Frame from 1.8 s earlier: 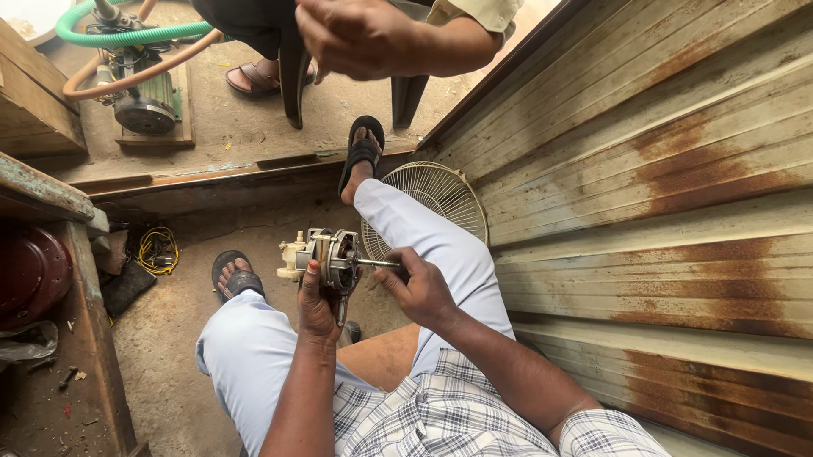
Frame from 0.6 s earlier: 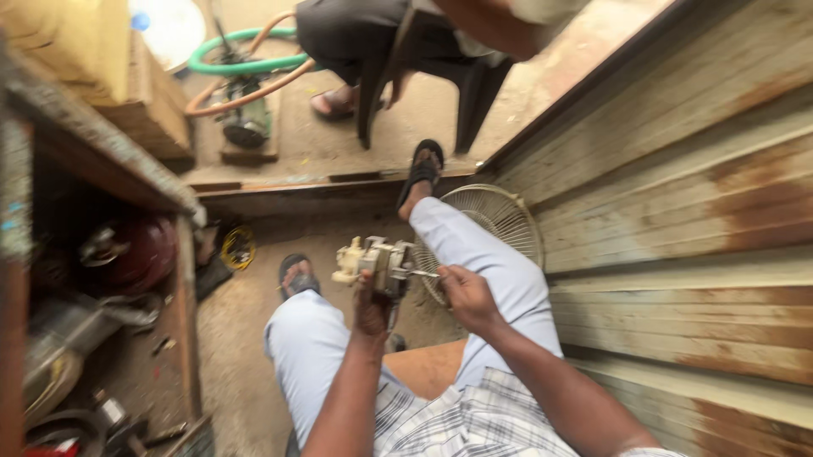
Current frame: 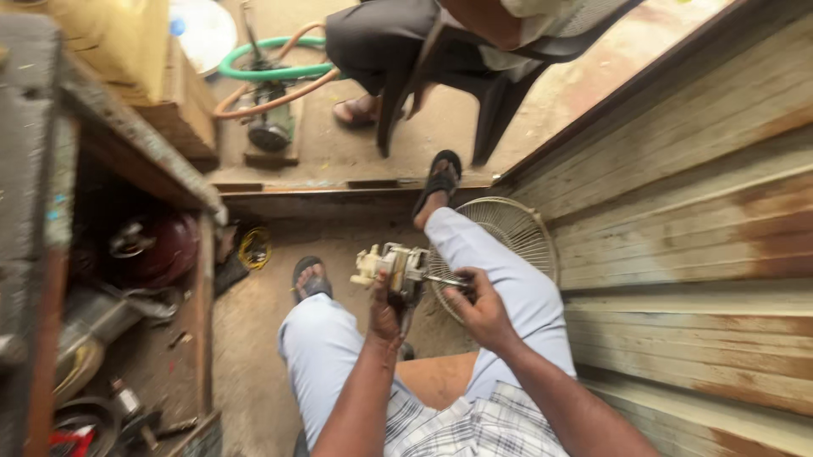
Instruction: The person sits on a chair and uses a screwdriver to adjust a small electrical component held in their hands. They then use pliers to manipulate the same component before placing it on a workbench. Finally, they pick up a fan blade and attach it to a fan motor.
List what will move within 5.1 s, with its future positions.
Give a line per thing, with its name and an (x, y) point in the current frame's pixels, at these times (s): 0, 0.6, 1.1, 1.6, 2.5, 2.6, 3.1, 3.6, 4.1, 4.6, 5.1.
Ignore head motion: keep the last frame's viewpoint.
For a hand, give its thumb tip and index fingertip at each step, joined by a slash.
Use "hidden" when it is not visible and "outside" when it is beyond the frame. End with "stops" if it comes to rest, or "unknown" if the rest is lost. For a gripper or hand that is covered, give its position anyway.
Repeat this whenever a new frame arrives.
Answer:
left hand: (381, 271)/(403, 261) (379, 271)/(406, 261) (384, 272)/(407, 264) (386, 266)/(406, 257) (384, 260)/(407, 251) (383, 262)/(407, 255) (380, 260)/(404, 252) (383, 265)/(404, 258) (393, 266)/(413, 260) (397, 258)/(412, 248) (394, 258)/(408, 246)
right hand: (452, 290)/(453, 281) (451, 287)/(454, 286) (460, 290)/(460, 300) (464, 279)/(463, 297) (472, 262)/(471, 260) (511, 232)/(489, 239) (445, 294)/(455, 268) (458, 289)/(457, 307) (467, 280)/(463, 304) (467, 282)/(468, 278) (465, 281)/(466, 280)

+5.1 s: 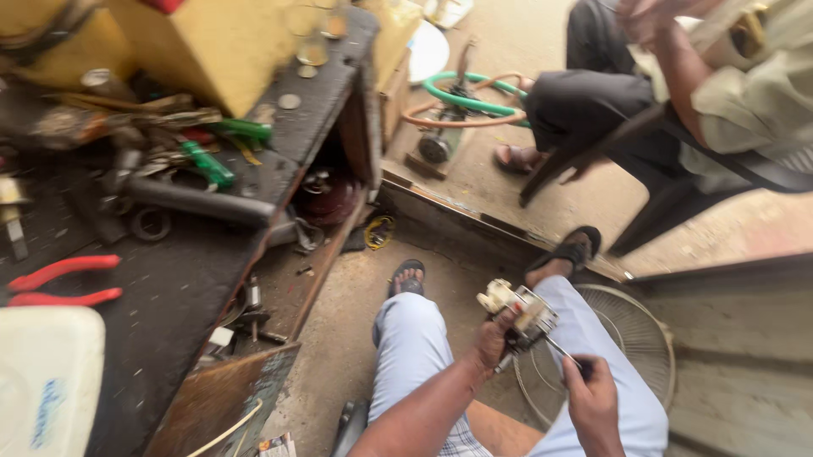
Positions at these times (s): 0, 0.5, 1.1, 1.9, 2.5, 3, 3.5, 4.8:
small metal fan motor with shaft and cream gearbox: (520, 314) (518, 319) (516, 319) (517, 320) (514, 315) (511, 314) (512, 315) (535, 379)
left hand: (517, 301)/(530, 298) (511, 309)/(526, 310) (508, 311)/(524, 315) (510, 315)/(522, 318) (500, 306)/(519, 312) (497, 303)/(519, 304) (503, 303)/(522, 308) (514, 367)/(547, 366)
right hand: (567, 360)/(567, 360) (570, 359)/(556, 376) (585, 364)/(557, 383) (572, 358)/(555, 373) (557, 360)/(566, 356) (561, 358)/(558, 357) (569, 354)/(559, 371) outside

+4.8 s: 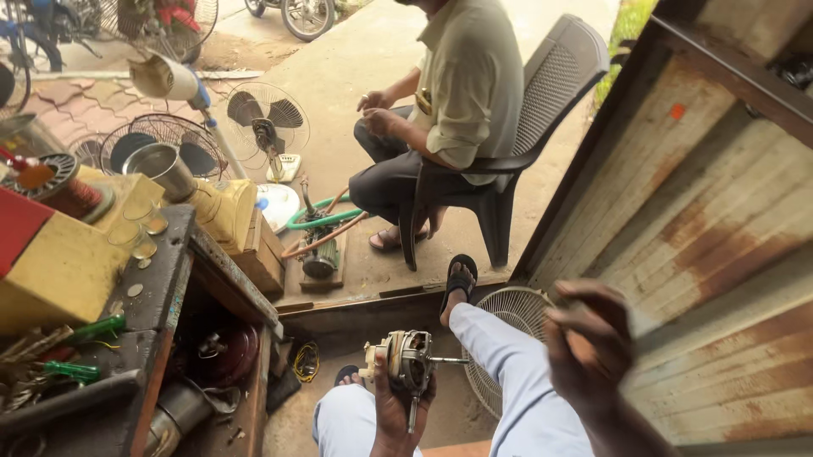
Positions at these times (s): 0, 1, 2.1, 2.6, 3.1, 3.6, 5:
small metal fan motor with shaft and cream gearbox: (399, 359) (419, 365) (390, 369) (378, 374) (374, 374) (378, 374) (382, 368)
left hand: (377, 359)/(405, 346) (400, 364)/(425, 359) (373, 368)/(398, 360) (358, 373)/(382, 362) (350, 374)/(377, 361) (361, 373)/(388, 359) (366, 364)/(388, 350)
right hand: (547, 318)/(556, 314) (500, 384)/(531, 327) (433, 368)/(444, 373) (424, 368)/(434, 391) (418, 375)/(429, 385) (425, 384)/(435, 366) (433, 365)/(433, 373)

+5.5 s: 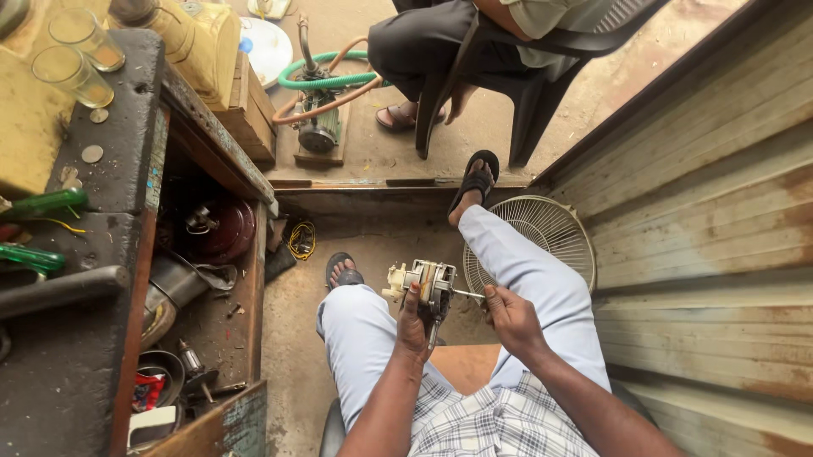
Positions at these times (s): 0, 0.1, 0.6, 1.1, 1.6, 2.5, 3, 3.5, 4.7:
right hand: (487, 289)/(485, 308) (486, 291)/(489, 314) (477, 303)/(484, 294) (477, 299)/(481, 299) (481, 281)/(487, 299) (475, 289)/(478, 295) (488, 294)/(479, 288) (495, 292)/(489, 301) (490, 291)/(488, 291)

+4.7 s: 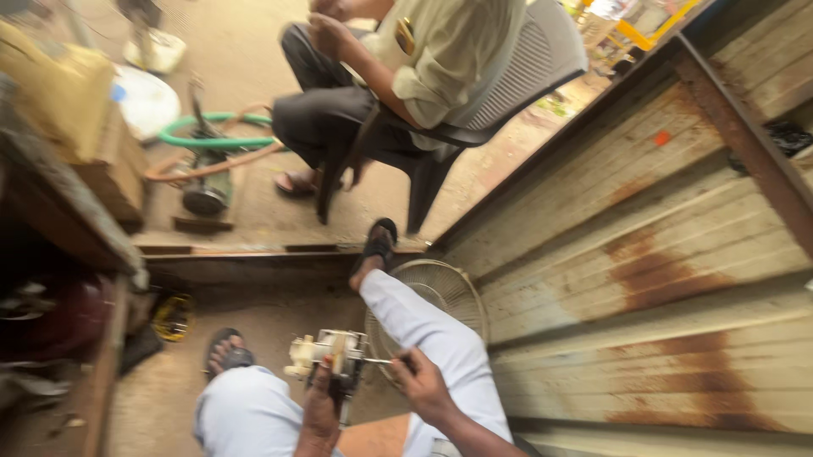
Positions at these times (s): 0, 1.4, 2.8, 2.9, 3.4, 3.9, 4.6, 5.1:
left hand: (323, 355)/(341, 347) (322, 356)/(339, 348) (319, 350)/(337, 342) (319, 348)/(338, 342) (328, 338)/(347, 331) (324, 359)/(341, 346) (323, 356)/(337, 344) (323, 352)/(339, 342)
right hand: (394, 363)/(391, 363) (389, 362)/(387, 378) (385, 359)/(385, 370) (384, 364)/(383, 368) (393, 354)/(385, 358) (387, 369)/(385, 372) (384, 370)/(393, 347) (415, 295)/(426, 266)

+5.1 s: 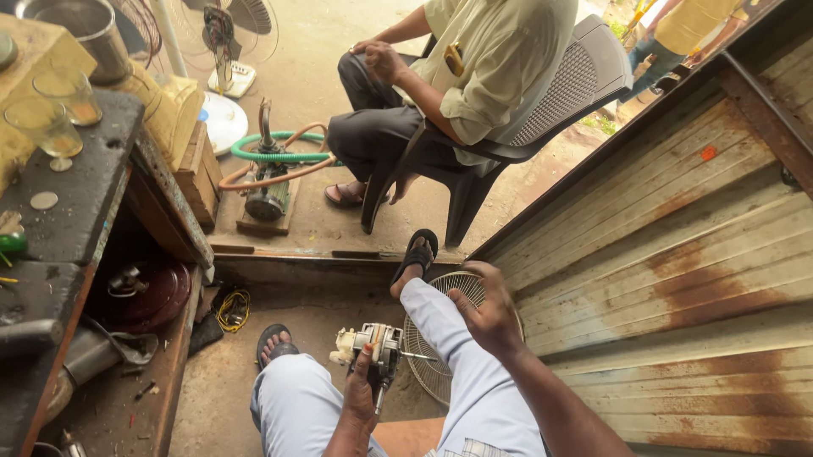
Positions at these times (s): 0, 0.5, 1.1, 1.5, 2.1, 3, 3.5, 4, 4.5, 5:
right hand: (454, 294)/(466, 268) (423, 348)/(427, 345) (425, 357)/(430, 371) (432, 351)/(433, 372) (421, 371)/(422, 369) (424, 372)/(424, 373) (425, 368)/(427, 380) (473, 329)/(454, 323) (427, 356)/(432, 351) (560, 259)/(592, 235)

